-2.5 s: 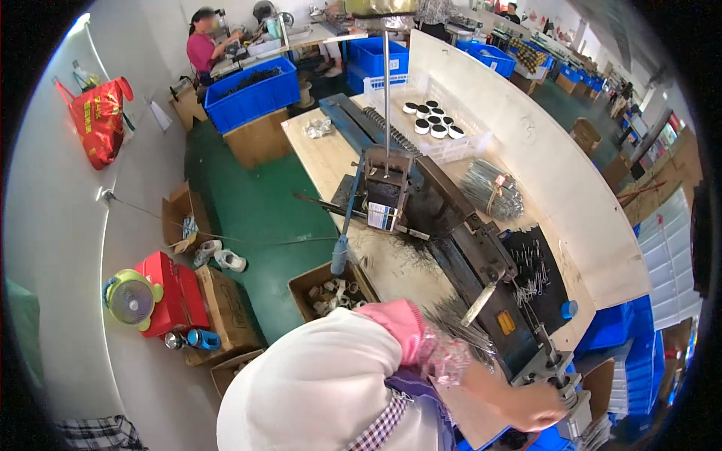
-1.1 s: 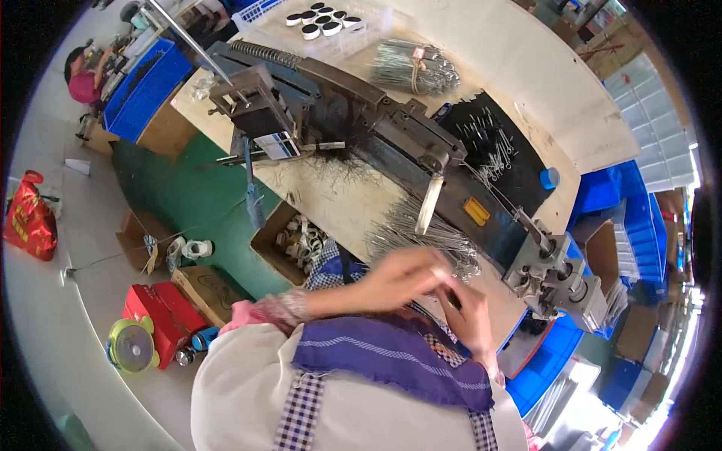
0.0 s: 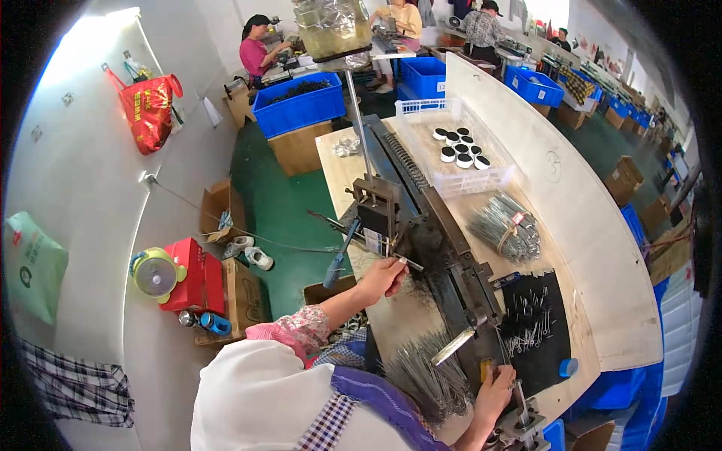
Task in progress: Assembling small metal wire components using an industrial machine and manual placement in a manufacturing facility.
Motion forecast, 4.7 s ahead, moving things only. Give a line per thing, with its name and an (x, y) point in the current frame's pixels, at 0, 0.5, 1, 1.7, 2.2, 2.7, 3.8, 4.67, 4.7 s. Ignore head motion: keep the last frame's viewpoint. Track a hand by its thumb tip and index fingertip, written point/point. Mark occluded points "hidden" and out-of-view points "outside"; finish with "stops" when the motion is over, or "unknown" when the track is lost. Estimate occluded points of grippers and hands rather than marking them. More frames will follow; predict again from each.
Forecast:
yellow U-shaped guide: (486, 370) (485, 373) (452, 393) (451, 397) (523, 426) (527, 412) hidden (515, 357) (515, 356)
grey rectangular block: hidden hidden hidden (482, 387) (535, 435) (538, 421) hidden (525, 339) (504, 344)
small tuft of black bristles: hidden hidden (461, 358) (400, 330) (480, 354) hidden hidden hidden hidden
left hand: (402, 258)/(403, 273) (403, 263)/(403, 277) (447, 362)/(439, 372) (386, 340)/(385, 346) (474, 358)/(459, 371) (505, 364)/(494, 374) (495, 342)/(493, 352) (487, 315)/(515, 352) (487, 315)/(515, 352)
right hand: (489, 371)/(498, 372) (493, 371)/(499, 372) (462, 386)/(463, 392) (474, 376)/(471, 379) (527, 417)/(529, 409) (533, 409)/(530, 402) (508, 339)/(504, 343) (522, 362)/(531, 339) (516, 364)/(523, 342)

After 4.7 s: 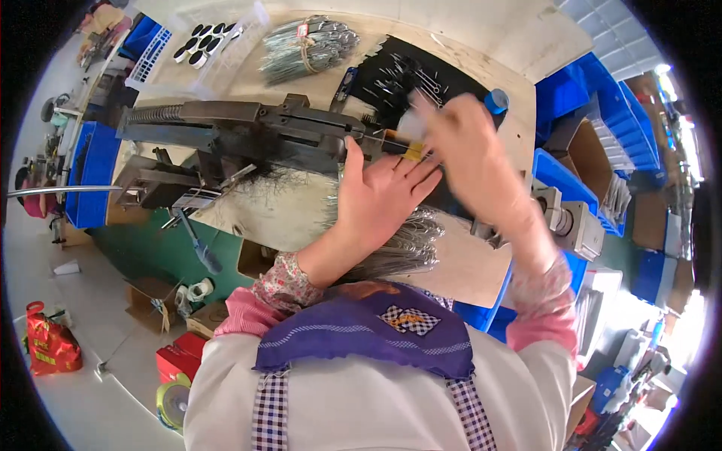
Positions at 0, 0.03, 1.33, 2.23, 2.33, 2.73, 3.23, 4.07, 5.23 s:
yellow U-shaped guide: (415, 151) (415, 151) (388, 147) (387, 147) (386, 147) (390, 142) (385, 149) (381, 212) (381, 212)
grey rectangular block: (415, 118) (397, 144) (392, 136) (393, 135) (392, 134) (422, 127) hidden hidden hidden
thin looped metal wire: (412, 158) (412, 158) (412, 158) (412, 158) (412, 158) (412, 158) (412, 158) (412, 158) (467, 243)
left hand: (348, 136)/(421, 139) (348, 136)/(421, 139) (334, 137)/(391, 136) (337, 137)/(390, 137) (338, 137)/(392, 137) (342, 136)/(395, 140) (365, 134)/(394, 139) (306, 292)/(319, 285) outside
right hand: (438, 143)/(421, 113) (433, 150)/(415, 123) (408, 137)/(405, 130) (414, 135)/(410, 129) (415, 135)/(411, 128) (429, 144)/(429, 120) (427, 161)/(418, 124) (428, 234)/(430, 218) (537, 216)/(541, 195)

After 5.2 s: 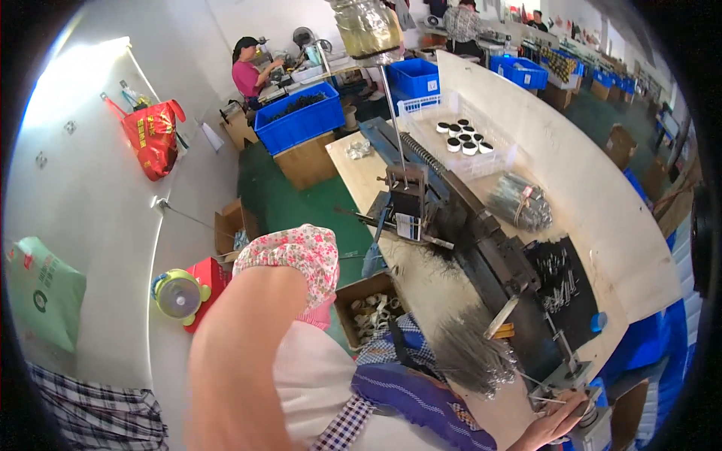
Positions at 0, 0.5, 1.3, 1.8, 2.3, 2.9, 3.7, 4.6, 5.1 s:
grey rectangular block: hidden hidden hidden (560, 381) (541, 374) (548, 377) (521, 362) hidden hidden
thin looped metal wire: (532, 381) (532, 375) (522, 369) (524, 366) (498, 359) (498, 372) (491, 349) hidden hidden
left hand: outside (199, 423)/outside (349, 398)/(398, 421) (418, 301)/(409, 307) (380, 263)/(366, 229) (402, 282)/(391, 246) (489, 366)/(493, 372) (445, 288)/(455, 291) (531, 317)/(527, 314)
right hand: (575, 402)/(586, 390) (563, 398)/(579, 391) (540, 382)/(548, 373) (539, 379)/(553, 363) (535, 361)/(530, 365) (544, 362)/(542, 365) (512, 354)/(519, 351) (557, 313)/(557, 309) (546, 325)/(554, 320)

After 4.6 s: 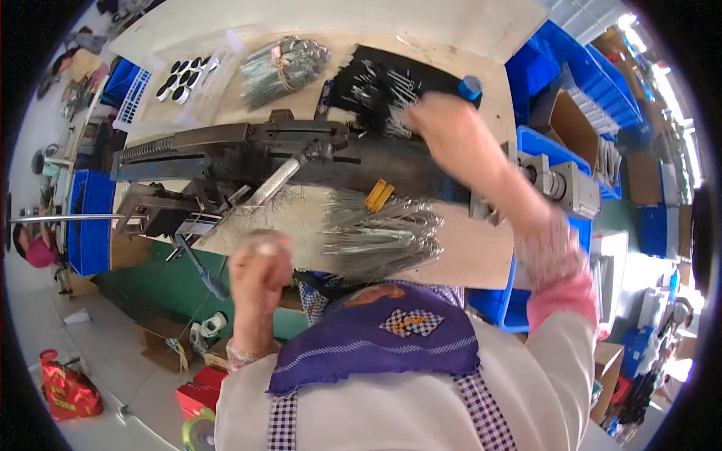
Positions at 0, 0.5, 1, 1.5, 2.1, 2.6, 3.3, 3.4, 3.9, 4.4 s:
silver clamp lever handle: (274, 182) (274, 182) (274, 182) (343, 186) (333, 211) stops
thin looped metal wire: hidden (404, 140) (344, 136) (343, 139) (387, 151) stops
left hand: (272, 245)/(285, 235) (394, 158)/(388, 158) (317, 223)/(341, 234) (354, 175)/(367, 183) (236, 198)/(255, 203) (234, 198)/(250, 202) (262, 220)/(278, 230) (326, 197)/(335, 205) (489, 289)/(493, 259) (389, 237)/(405, 239)
right hand: (420, 128)/(415, 125) (419, 153)/(423, 140) (357, 138)/(357, 128) (357, 138)/(359, 131) (405, 177)/(403, 166) (408, 170)/(411, 160) (414, 206)/(412, 200) (416, 179)/(414, 179) (502, 170)/(479, 155) (424, 198)/(425, 197)

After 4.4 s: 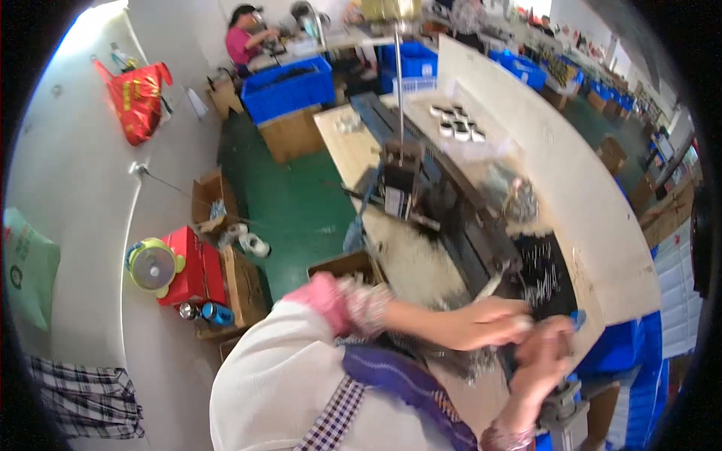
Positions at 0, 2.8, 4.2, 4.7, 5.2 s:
left hand: (519, 327)/(513, 341) (277, 338)/(276, 333) (326, 298)/(325, 293) (318, 293)/(316, 299) (329, 302)/(330, 309)
right hand: (541, 331)/(536, 334) (426, 319)/(423, 317) outside (336, 417)/(303, 416) (460, 366)/(460, 359)

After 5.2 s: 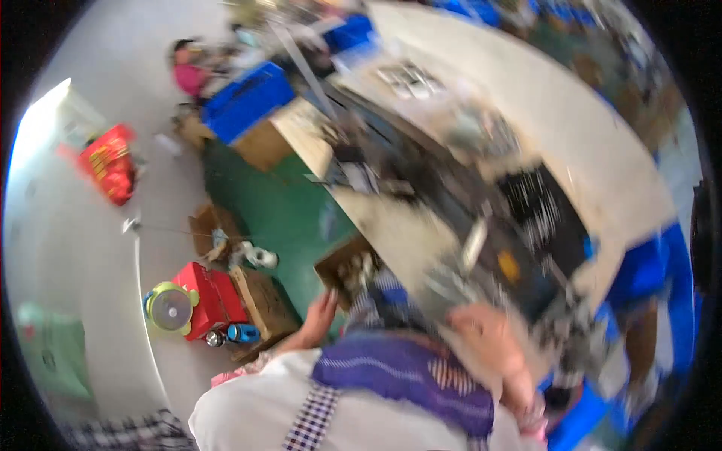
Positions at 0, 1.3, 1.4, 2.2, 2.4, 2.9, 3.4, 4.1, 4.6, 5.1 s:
yellow U-shaped guide: (508, 265) (527, 223) (521, 224) (518, 232) (515, 231) (519, 223) (505, 226) (506, 223) (507, 225) (510, 215)
grey rectangular block: hidden hidden hidden (539, 218) (536, 216) (525, 218) (513, 220) (510, 217) (514, 217) hidden
small tuft of black bristles: hidden hidden hidden (509, 223) (508, 219) (504, 211) (500, 202) (500, 202) (500, 202) hidden
left hand: (323, 302)/(328, 308) (510, 234)/(511, 251) (510, 235)/(511, 251) (504, 233)/(505, 250) (500, 224)/(518, 244) (487, 209)/(531, 235) (477, 201)/(514, 223) (471, 199)/(507, 219) (474, 198)/(510, 223) (470, 204)/(494, 224)
right hand: (458, 329)/(455, 322) (538, 226)/(537, 220) (533, 226)/(532, 222) (525, 229)/(517, 229) (523, 227)/(515, 229) (527, 249)/(526, 226) (527, 232)/(528, 229) (524, 228)/(527, 221) (525, 228)/(528, 226) (507, 368)/(519, 361)

